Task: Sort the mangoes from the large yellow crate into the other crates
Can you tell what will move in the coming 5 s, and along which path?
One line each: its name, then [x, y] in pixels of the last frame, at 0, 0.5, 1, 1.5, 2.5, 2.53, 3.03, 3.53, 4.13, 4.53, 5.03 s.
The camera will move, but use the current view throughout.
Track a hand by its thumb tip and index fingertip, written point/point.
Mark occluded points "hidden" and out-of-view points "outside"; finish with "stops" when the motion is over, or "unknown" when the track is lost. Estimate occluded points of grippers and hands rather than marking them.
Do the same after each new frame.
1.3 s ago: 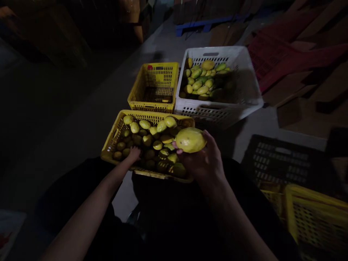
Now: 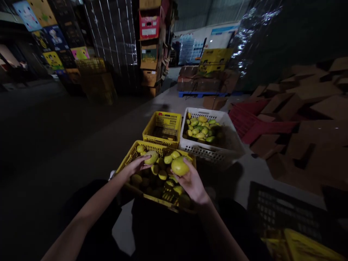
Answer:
large yellow mango: [180, 167] [165, 153] [166, 155] [169, 154] [168, 156] [167, 156] [164, 160] [163, 161] [166, 153] [167, 151] [161, 157]
green mango with a pale patch: [151, 157] [147, 146] [151, 150] [152, 153] [153, 156] [153, 156] [151, 159] [151, 159] [151, 153] [150, 151] [147, 155]
left hand: [151, 157]/[152, 158] [146, 143]/[150, 145] [148, 147]/[152, 149] [149, 157]/[151, 149] [148, 151]/[153, 151] [147, 151]/[153, 151] [148, 151]/[155, 157] [152, 154]/[153, 155] [158, 158]/[151, 146] [151, 155]/[149, 144] [143, 147]/[148, 147]
right hand: [182, 159]/[181, 159] [158, 155]/[169, 144] [169, 155]/[168, 151] [170, 158]/[171, 151] [172, 149]/[164, 155] [171, 149]/[163, 155] [168, 151]/[159, 160] [160, 156]/[163, 155] [159, 156]/[171, 148] [166, 155]/[170, 147] [167, 152]/[163, 152]

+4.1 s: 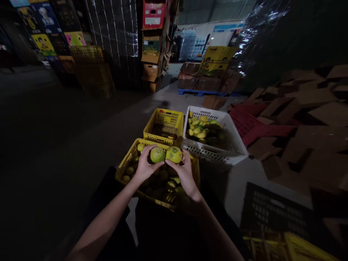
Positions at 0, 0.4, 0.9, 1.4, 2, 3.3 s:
large yellow mango: [174, 155] [176, 154] [168, 159] [174, 161] [172, 162] [180, 169]
green mango with a pale patch: [158, 155] [157, 153] [152, 157] [155, 162] [154, 155] [150, 166]
left hand: [165, 161]/[158, 147] [159, 158]/[155, 144] [148, 147]/[153, 147] [150, 150]/[156, 152] [147, 149]/[154, 147] [150, 151]/[155, 154]
right hand: [166, 159]/[178, 149] [175, 158]/[178, 149] [176, 154]/[170, 154] [180, 152]/[175, 154] [177, 153]/[174, 153] [186, 154]/[175, 157]

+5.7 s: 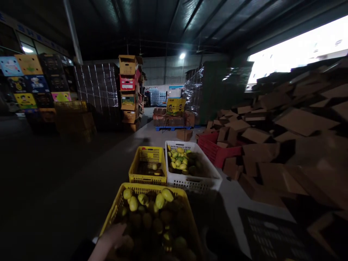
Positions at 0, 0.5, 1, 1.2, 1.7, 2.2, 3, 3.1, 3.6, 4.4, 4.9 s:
greenish-yellow mango: hidden hidden hidden hidden hidden [147, 203] [177, 203] [177, 203] [171, 203] [161, 200] [159, 198]
wrinkled golden-yellow mango: hidden hidden hidden hidden hidden hidden hidden hidden [118, 229] [133, 209] [139, 194]

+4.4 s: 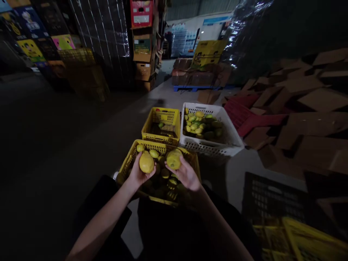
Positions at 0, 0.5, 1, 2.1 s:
wrinkled golden-yellow mango: [146, 162] [152, 152] [155, 155] [150, 157]
left hand: [142, 152]/[150, 155] [147, 140]/[155, 145] [150, 143]/[158, 147] [147, 150]/[153, 147]

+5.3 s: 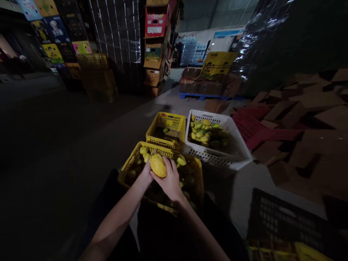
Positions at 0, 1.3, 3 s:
wrinkled golden-yellow mango: [158, 165] [175, 161] [182, 164]
right hand: [153, 170]/[160, 156] [181, 155]/[176, 153] [188, 156]/[184, 155]

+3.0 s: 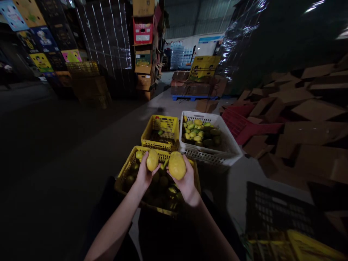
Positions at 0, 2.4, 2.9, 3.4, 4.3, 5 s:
greenish-yellow mango: [152, 160] [162, 150] [158, 133] stops
wrinkled golden-yellow mango: [177, 166] [182, 164] [175, 171] [168, 178] hidden hidden
left hand: [147, 152]/[151, 152] [157, 152]/[162, 151] [146, 171]/[145, 176] [146, 176]/[145, 180] unknown

